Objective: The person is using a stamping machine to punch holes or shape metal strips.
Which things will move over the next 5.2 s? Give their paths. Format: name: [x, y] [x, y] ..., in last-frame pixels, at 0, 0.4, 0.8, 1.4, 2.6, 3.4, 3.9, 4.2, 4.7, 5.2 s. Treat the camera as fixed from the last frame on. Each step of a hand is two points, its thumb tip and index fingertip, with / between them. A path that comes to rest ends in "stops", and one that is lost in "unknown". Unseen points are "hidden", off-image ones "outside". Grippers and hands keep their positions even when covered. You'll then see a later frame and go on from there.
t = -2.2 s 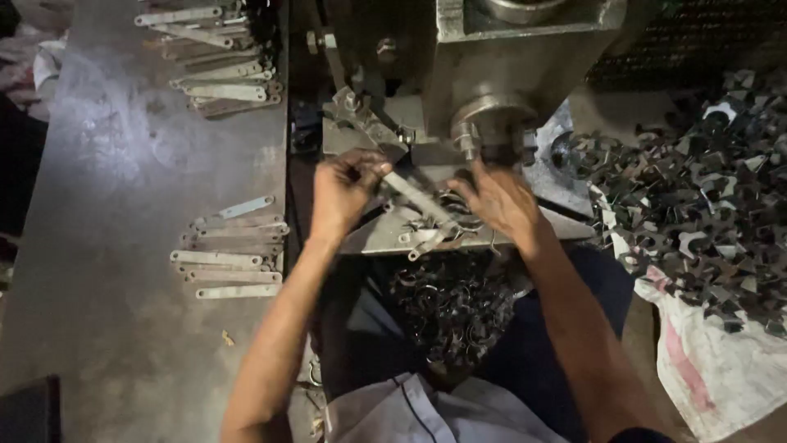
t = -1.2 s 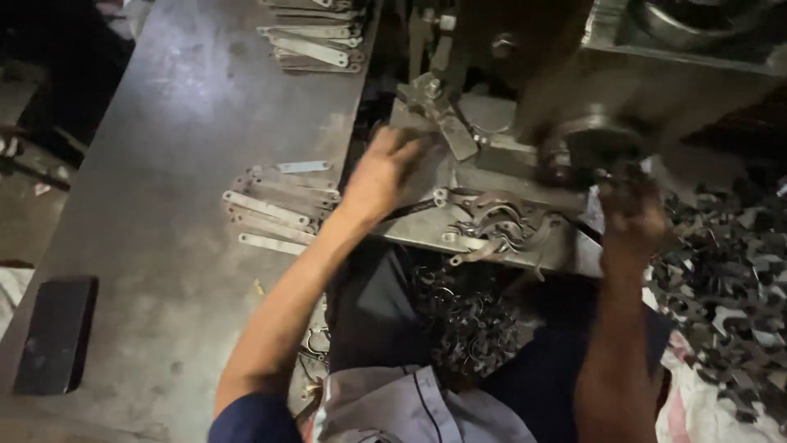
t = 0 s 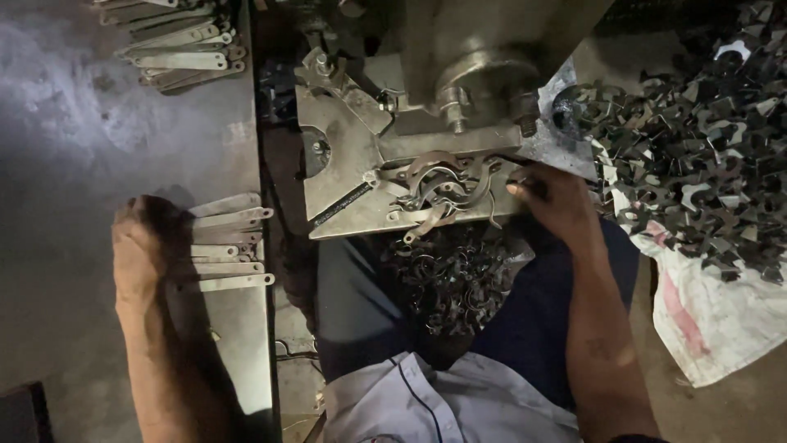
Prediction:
bunch of curved metal clamps: [437, 191] [437, 191] [437, 191] [421, 199] [441, 216] hidden hidden hidden hidden hidden
bluish metal strip: [221, 206] [212, 192] [197, 197] [214, 204] [220, 191] [241, 178] [238, 184] [229, 184] [228, 169] [231, 185]
left hand: [183, 217]/[174, 210] [158, 220]/[162, 222] [130, 222]/[151, 209] [171, 226]/[162, 222] [190, 221]/[186, 216] [186, 209]/[184, 203] [187, 221]/[184, 222] [175, 227]/[178, 221] [182, 225]/[182, 220] [181, 221]/[184, 214]
right hand: [517, 190]/[521, 172] [511, 194]/[524, 185] [499, 184]/[504, 175] [509, 171]/[481, 208] [448, 237]/[447, 193] [471, 217]/[470, 201] [471, 204]/[475, 195] [474, 195]/[482, 189] [475, 204]/[481, 195] [476, 206]/[482, 199]

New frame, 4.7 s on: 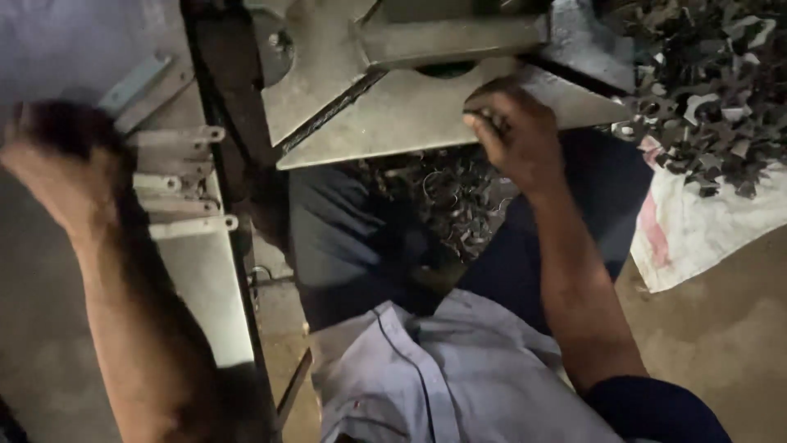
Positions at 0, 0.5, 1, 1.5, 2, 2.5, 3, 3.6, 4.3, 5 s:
bluish metal strip: [134, 85] [145, 109] [152, 112] [143, 104] [145, 99] [145, 98] [151, 104] [148, 99] [141, 100] [148, 104]
brownish metal strip: [154, 100] [165, 125] [170, 128] [162, 122] [164, 116] [165, 115] [170, 118] [166, 118] [163, 117] [166, 122]
left hand: [96, 164]/[94, 157] [93, 159]/[94, 149] [101, 171]/[102, 152] [81, 161]/[87, 144] [94, 150]/[95, 158] [95, 143]/[94, 139] [92, 146]/[95, 133] [89, 150]/[72, 137] [104, 178]/[108, 171] [95, 155]/[100, 145]
right hand: [466, 128]/[473, 117] [468, 131]/[475, 122] [469, 132]/[479, 126] [473, 134]/[479, 123] [469, 140]/[475, 131] [460, 134]/[469, 123] [463, 129]/[470, 120] [464, 139]/[471, 128] [467, 144]/[476, 139] [465, 141]/[472, 128]

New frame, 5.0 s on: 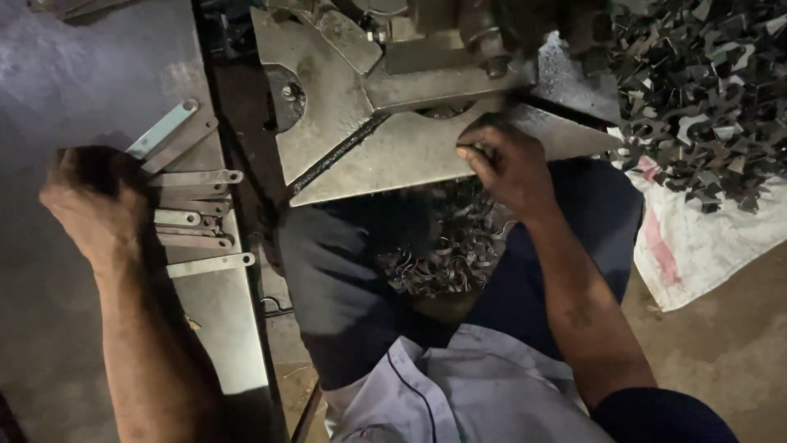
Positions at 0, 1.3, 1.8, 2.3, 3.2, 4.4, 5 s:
bluish metal strip: [162, 129] [152, 125] [145, 121] [146, 119] [150, 117] [417, 49] hidden
brownish metal strip: [180, 145] [169, 143] [165, 137] [166, 134] [169, 129] [175, 142] hidden
left hand: [114, 177]/[118, 168] [103, 160]/[97, 161] [101, 178]/[107, 170] [97, 166]/[93, 156] [105, 175]/[103, 159] [377, 48]/[381, 29] [394, 64]/[391, 44]
right hand: [461, 152]/[468, 140] [454, 159]/[457, 147] [451, 155]/[458, 142] [455, 149]/[459, 138] [455, 151]/[455, 139] [514, 50]/[514, 34] [512, 42]/[526, 21]

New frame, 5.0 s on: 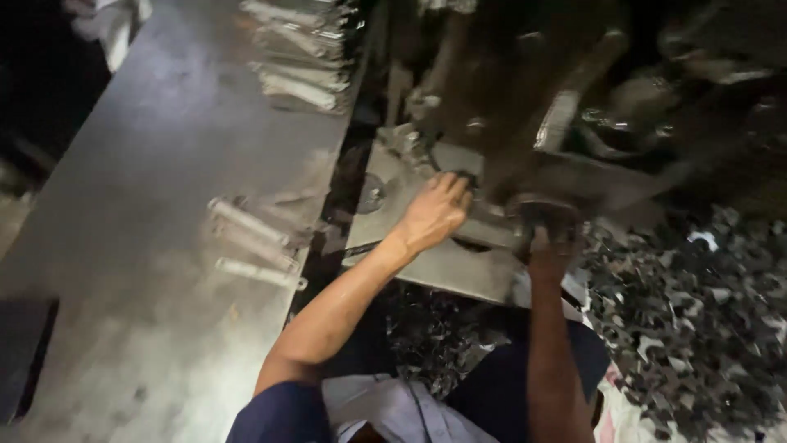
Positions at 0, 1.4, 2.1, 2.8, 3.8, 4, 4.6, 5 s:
brownish metal strip: hidden [293, 215] [473, 200] [454, 274] stops
grey metal strip: [288, 222] [288, 222] [288, 222] hidden [401, 250] [448, 226] [480, 204] hidden
pale silver metal strip: [248, 221] [248, 221] [248, 221] [248, 221] [248, 221] [248, 221] [248, 221] [234, 237]
left hand: [454, 212]/[456, 199] [279, 201]/[288, 189] [449, 197]/[460, 189] [251, 211]/[257, 188] [389, 225]/[393, 216] [426, 205]/[424, 200] [459, 205]/[457, 193] [277, 229]/[287, 202]
right hand: [535, 227]/[548, 217] [502, 279]/[506, 270] [533, 229]/[540, 213] [535, 278]/[535, 270] [476, 245]/[486, 229] [486, 240]/[481, 230] [556, 228]/[556, 213] [561, 290]/[560, 286]

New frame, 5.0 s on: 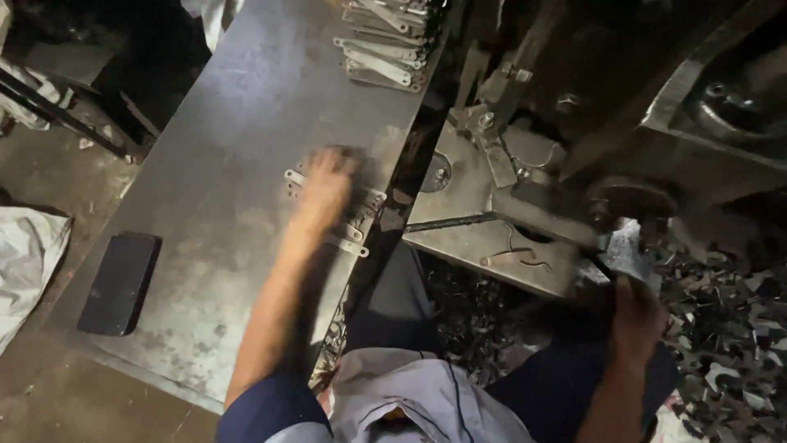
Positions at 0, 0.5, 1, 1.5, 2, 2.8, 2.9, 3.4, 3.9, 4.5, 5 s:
pale silver metal strip: [307, 183] [389, 207] [491, 236] [551, 187] hidden hidden hidden hidden hidden hidden hidden
dull brown metal strip: hidden hidden [346, 182] [346, 182] [378, 179] [426, 174] [494, 181] [539, 185] hidden hidden hidden
light grey metal strip: hidden hidden hidden hidden hidden [352, 182] [352, 182] [352, 182] [355, 191] [460, 162] [572, 188]
left hand: [345, 183]/[357, 158] [290, 183]/[285, 181] [461, 187]/[466, 178] [519, 186]/[525, 169] [348, 185]/[355, 164] [425, 171]/[434, 156] [476, 177]/[483, 171] [513, 182]/[525, 161] [322, 190]/[327, 165] [414, 206]/[440, 180] [521, 178]/[534, 171]
right hand: [629, 281]/[627, 277] [589, 278]/[598, 272] [531, 217]/[556, 205] [627, 212]/[623, 202] [599, 281]/[607, 274] [549, 230]/[563, 207] [540, 220]/[564, 208] [612, 213]/[617, 204] [607, 284]/[607, 280] [545, 237]/[561, 229] [609, 222]/[624, 215]

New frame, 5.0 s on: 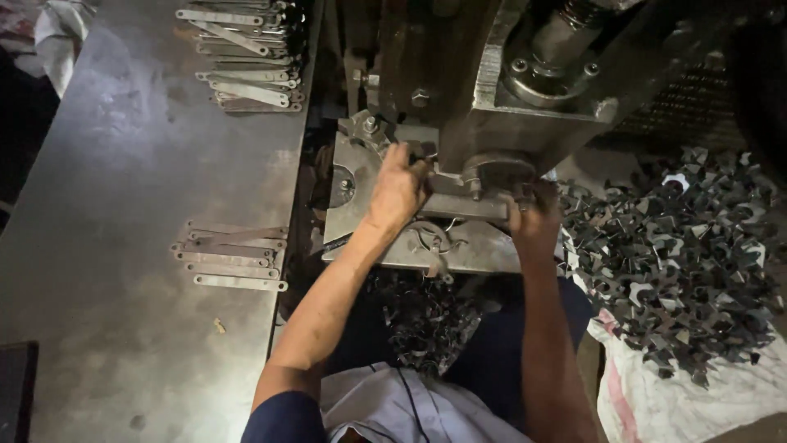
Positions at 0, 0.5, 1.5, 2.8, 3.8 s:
dark brown metal strip: [243, 235] [243, 235] [259, 241] hidden hidden
tarnished metal strip: hidden hidden hidden [250, 255] [448, 205]
left hand: [421, 175]/[430, 166] [419, 185]/[433, 168] [242, 236]/[252, 209] [216, 251]/[222, 234] [423, 188]/[426, 179]
right hand: [510, 196]/[520, 187] [528, 189]/[539, 174] [485, 264]/[487, 257] [512, 259]/[517, 249] [485, 224]/[474, 215]

